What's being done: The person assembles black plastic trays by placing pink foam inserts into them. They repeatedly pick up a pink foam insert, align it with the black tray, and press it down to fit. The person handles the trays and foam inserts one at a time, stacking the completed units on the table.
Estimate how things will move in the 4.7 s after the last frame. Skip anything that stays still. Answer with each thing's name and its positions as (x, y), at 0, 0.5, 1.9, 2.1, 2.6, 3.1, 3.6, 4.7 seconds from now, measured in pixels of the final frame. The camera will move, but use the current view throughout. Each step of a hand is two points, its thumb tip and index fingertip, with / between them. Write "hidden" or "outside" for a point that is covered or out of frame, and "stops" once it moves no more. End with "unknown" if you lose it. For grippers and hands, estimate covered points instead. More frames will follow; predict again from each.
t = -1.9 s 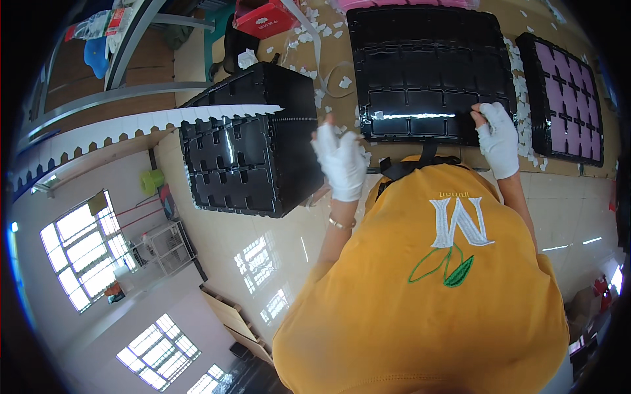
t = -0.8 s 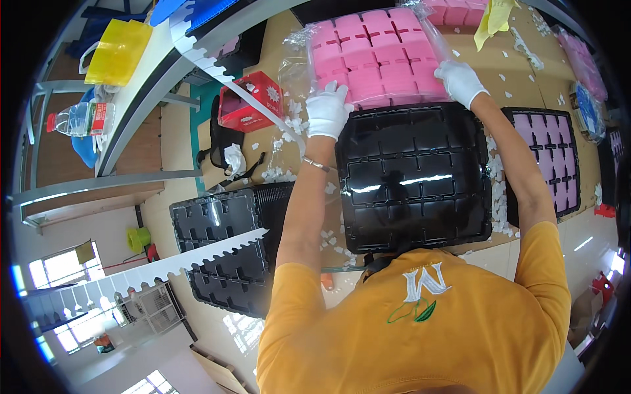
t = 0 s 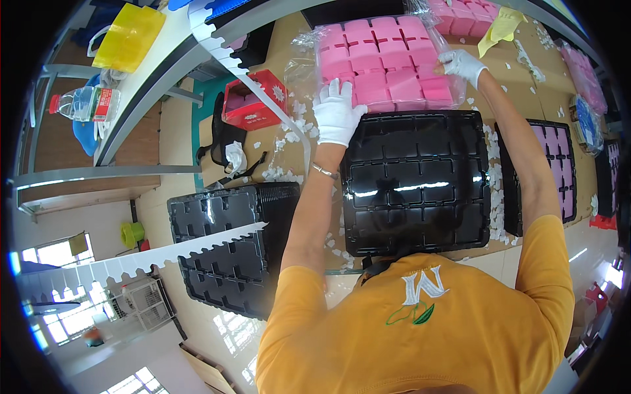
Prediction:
pink foam insert sheet: (381, 59) (381, 61) (438, 82) (441, 82) (469, 106) (469, 135) (468, 138) (418, 196)
left hand: (363, 108)/(345, 85) (334, 106)/(309, 96) (348, 63)/(321, 58) (364, 82)/(336, 62) (447, 76)/(463, 39) (450, 107)/(464, 110) (473, 150)/(502, 156) (364, 210)/(372, 207)
right hand: (434, 74)/(434, 69) (431, 43)/(425, 42) (476, 148)/(475, 144) (478, 154)/(477, 151) (469, 177)/(465, 174) (472, 180)/(463, 163) (481, 181)/(475, 168) (480, 228)/(475, 222)

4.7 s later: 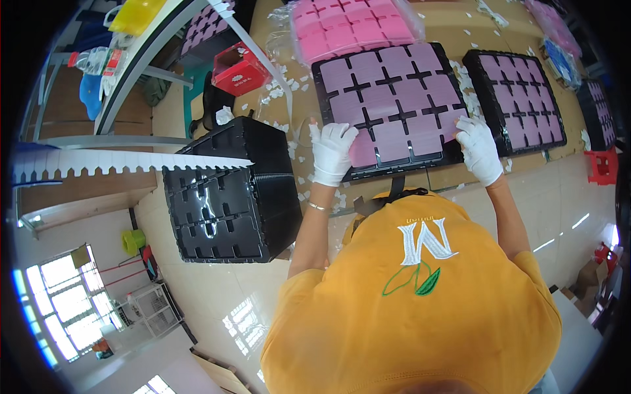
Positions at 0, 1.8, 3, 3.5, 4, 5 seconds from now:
left hand: (348, 141)/(355, 135) (362, 158)/(360, 146) (349, 98)/(332, 80) (346, 93)/(331, 81) (362, 173)/(352, 152) (369, 174)/(355, 154)
right hand: (466, 145)/(459, 135) (454, 146)/(456, 144) (427, 81)/(430, 62) (430, 80)/(433, 71) (454, 163)/(457, 139) (459, 154)/(464, 132)

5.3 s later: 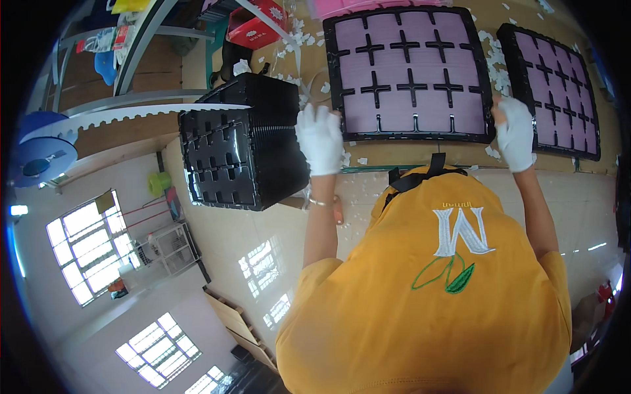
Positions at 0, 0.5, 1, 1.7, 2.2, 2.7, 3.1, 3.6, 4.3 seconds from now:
black plastic tray: (408, 69) (410, 71) (547, 80) (552, 96) (553, 92) (561, 89) stops
pink foam insert sheet: (408, 69) (409, 71) (546, 80) (552, 96) (554, 92) (564, 89) stops
strip of white adhesive tabs: (266, 20) (266, 20) (266, 20) (266, 20) (266, 20) outside (222, 9) (253, 13) (257, 21)
left hand: (338, 116)/(325, 109) (322, 100)/(321, 94) (494, 81)/(486, 78) (514, 104)/(504, 100) (523, 98)/(511, 86) outside (251, 40)/(251, 36) (277, 76)/(279, 70) (289, 68)/(284, 62)
right hand: (491, 109)/(495, 100) (488, 88)/(490, 82) (594, 118)/(593, 112) (591, 120)/(591, 119) (594, 119)/(594, 113) (505, 32)/(499, 17) outside unknown

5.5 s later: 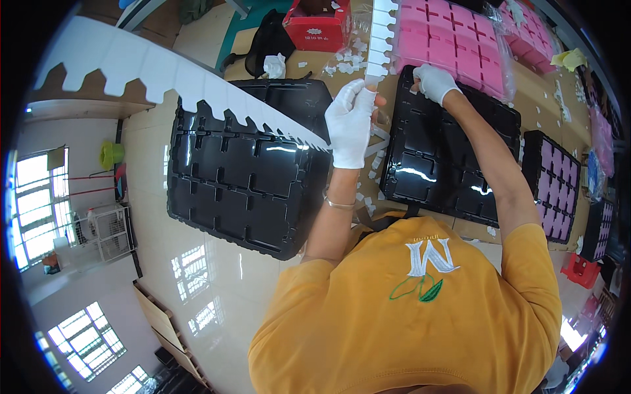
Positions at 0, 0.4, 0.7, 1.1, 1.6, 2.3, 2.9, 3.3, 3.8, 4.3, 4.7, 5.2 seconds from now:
strip of white adhesive tabs: (380, 49) (380, 37) (380, 41) (390, 46) (376, 45) (381, 48) (395, 40) (369, 42) (374, 38) (380, 33) (362, 28) (356, 0)
small white adhesive tab: hidden hidden hidden hidden hidden hidden (391, 76) (388, 115) (405, 159) (409, 174) stops
small white adhesive tab: hidden hidden hidden hidden hidden hidden hidden hidden hidden (377, 54) (403, 78) (518, 112)
left hand: (371, 87)/(372, 83) (369, 90)/(372, 81) (369, 101)/(371, 89) (378, 109)/(386, 98) (371, 106)/(372, 90) (369, 104)/(368, 94) (383, 100)/(381, 89) (359, 78)/(355, 72) (362, 71)/(357, 61) (372, 78)/(376, 76) (349, 74)/(349, 67) (341, 62)/(345, 65)
right hand: (418, 86)/(422, 85) (409, 84)/(411, 80) (410, 92)/(399, 72) (399, 119)/(383, 98) (446, 103)/(441, 82) (420, 116)/(420, 97) (398, 73)/(397, 72) (402, 109)/(404, 112) (413, 165)/(416, 162) (388, 56)/(390, 52) (419, 77)/(418, 85) (516, 133)/(517, 132)

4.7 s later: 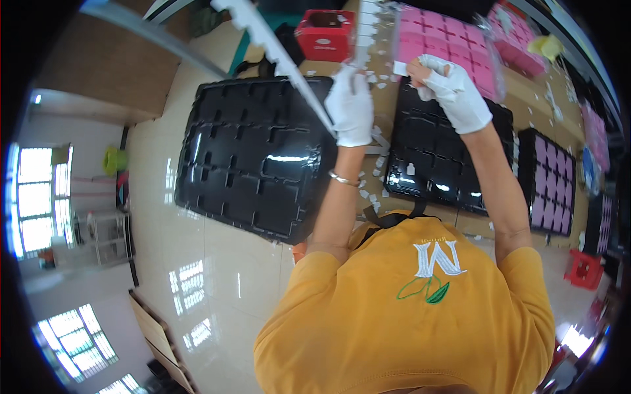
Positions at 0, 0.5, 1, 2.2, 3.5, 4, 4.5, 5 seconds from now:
strip of white adhesive tabs: (366, 34) (364, 10) (362, 9) (382, 22) stops
small white adhesive tab: (401, 68) (508, 109) hidden (504, 127) stops
small white adhesive tab: hidden hidden hidden (506, 185) (488, 193) stops
left hand: (354, 75)/(354, 69) (348, 64)/(351, 68) (358, 74)/(355, 73) (373, 117)/(362, 98) (394, 171)/(365, 143) (392, 154)/(377, 135) (389, 170)/(383, 159) (387, 171)/(384, 161)
right hand: (415, 70)/(415, 80) (509, 131)/(510, 130) (490, 111)/(494, 108) (506, 191)/(508, 191) (491, 192)/(494, 200) (498, 198)/(496, 192) (490, 197)/(491, 196) (490, 194)/(492, 193)

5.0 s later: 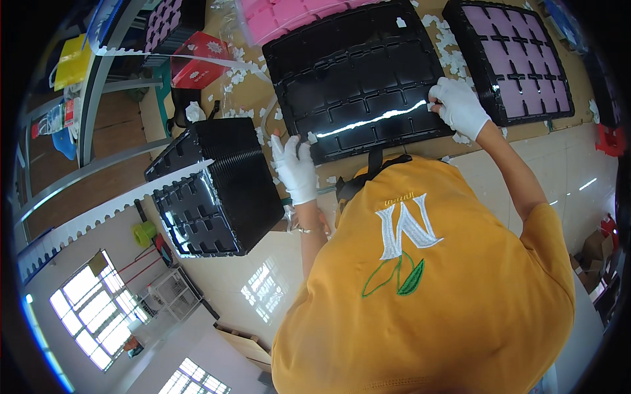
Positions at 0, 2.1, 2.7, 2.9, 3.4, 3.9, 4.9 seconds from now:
left hand: (304, 145)/(296, 139) (302, 147)/(295, 140) (304, 147)/(297, 139) (306, 145)/(299, 137) (298, 133)/(292, 127) (316, 135)/(312, 134) (317, 131)/(313, 129)
right hand: (436, 105)/(437, 102) (411, 20)/(408, 19) (403, 17)/(405, 19) (402, 17)/(404, 18) (470, 93)/(467, 89) (464, 96)/(457, 89) (457, 91)/(459, 89)

